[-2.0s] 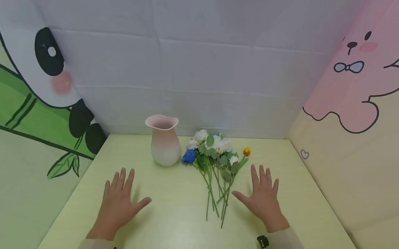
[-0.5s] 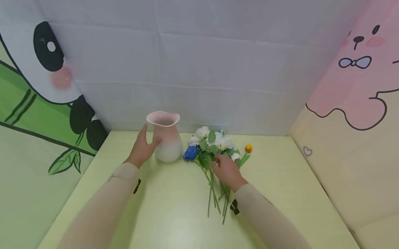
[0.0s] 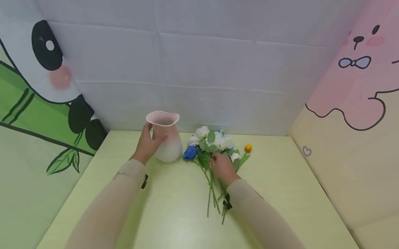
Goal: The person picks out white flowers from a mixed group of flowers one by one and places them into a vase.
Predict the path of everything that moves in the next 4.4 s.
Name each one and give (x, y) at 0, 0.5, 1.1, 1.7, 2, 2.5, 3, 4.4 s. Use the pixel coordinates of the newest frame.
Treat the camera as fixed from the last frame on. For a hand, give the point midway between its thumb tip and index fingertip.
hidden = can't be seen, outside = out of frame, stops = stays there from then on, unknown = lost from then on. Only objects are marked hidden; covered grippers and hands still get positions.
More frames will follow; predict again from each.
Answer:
single white rose with leafy stem: (209, 149) (209, 148) (208, 146) (210, 141) (211, 137) (214, 133) (221, 128) (218, 92)
right hand: (205, 158) (203, 157) (202, 154) (205, 149) (207, 146) (206, 144) (210, 135) (206, 100)

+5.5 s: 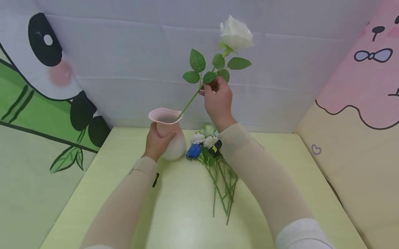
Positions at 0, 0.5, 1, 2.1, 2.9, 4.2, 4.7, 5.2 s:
single white rose with leafy stem: (212, 72) (207, 81) (192, 89) (178, 103) (173, 109) stops
right hand: (199, 82) (194, 91) (181, 100) (174, 112) (183, 116) (217, 134) (213, 148) (212, 155)

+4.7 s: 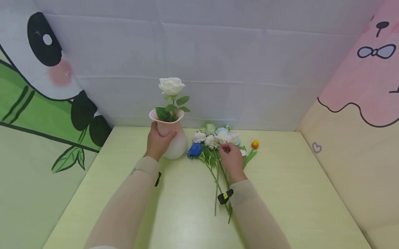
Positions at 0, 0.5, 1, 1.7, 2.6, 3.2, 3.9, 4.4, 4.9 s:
white double-bloom flower stem with bud: (213, 151) (213, 151) (215, 151) (215, 153) (214, 152) (212, 149) (210, 142) (213, 137) (213, 135)
right hand: (214, 147) (213, 154) (212, 156) (211, 159) (210, 156) (209, 152) (206, 149) (207, 148) (209, 145)

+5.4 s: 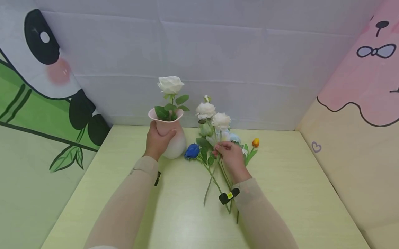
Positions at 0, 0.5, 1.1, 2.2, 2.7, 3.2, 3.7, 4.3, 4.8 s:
white double-bloom flower stem with bud: (216, 133) (218, 128) (217, 125) (222, 94) (235, 86) (238, 84) (238, 83) (223, 85) (206, 84)
right hand: (210, 145) (210, 138) (208, 135) (208, 108) (214, 101) (217, 96) (217, 94) (205, 95) (193, 94)

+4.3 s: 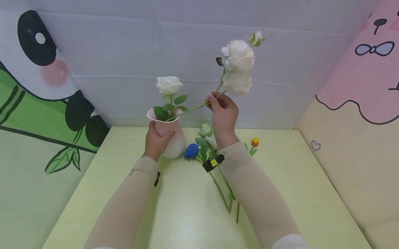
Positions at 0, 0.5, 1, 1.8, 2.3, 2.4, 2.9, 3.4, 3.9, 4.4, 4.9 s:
white double-bloom flower stem with bud: (222, 84) (205, 84) (190, 86) (171, 95) (162, 98) (161, 98) (153, 104) (150, 100) (145, 108) stops
right hand: (204, 95) (192, 94) (181, 97) (170, 105) (167, 108) (166, 109) (164, 112) (162, 111) (161, 113) (160, 117) (164, 123)

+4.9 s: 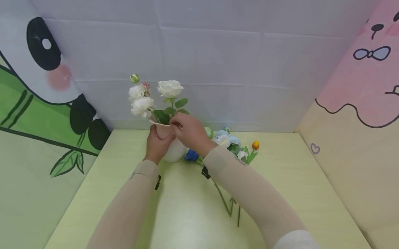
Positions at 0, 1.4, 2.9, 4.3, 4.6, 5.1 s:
small white rosebud stem: (242, 160) (242, 160) (241, 176) (242, 178) (241, 178) (240, 175)
right hand: (166, 126) (218, 143) (237, 170) (237, 182) (235, 181) (233, 180)

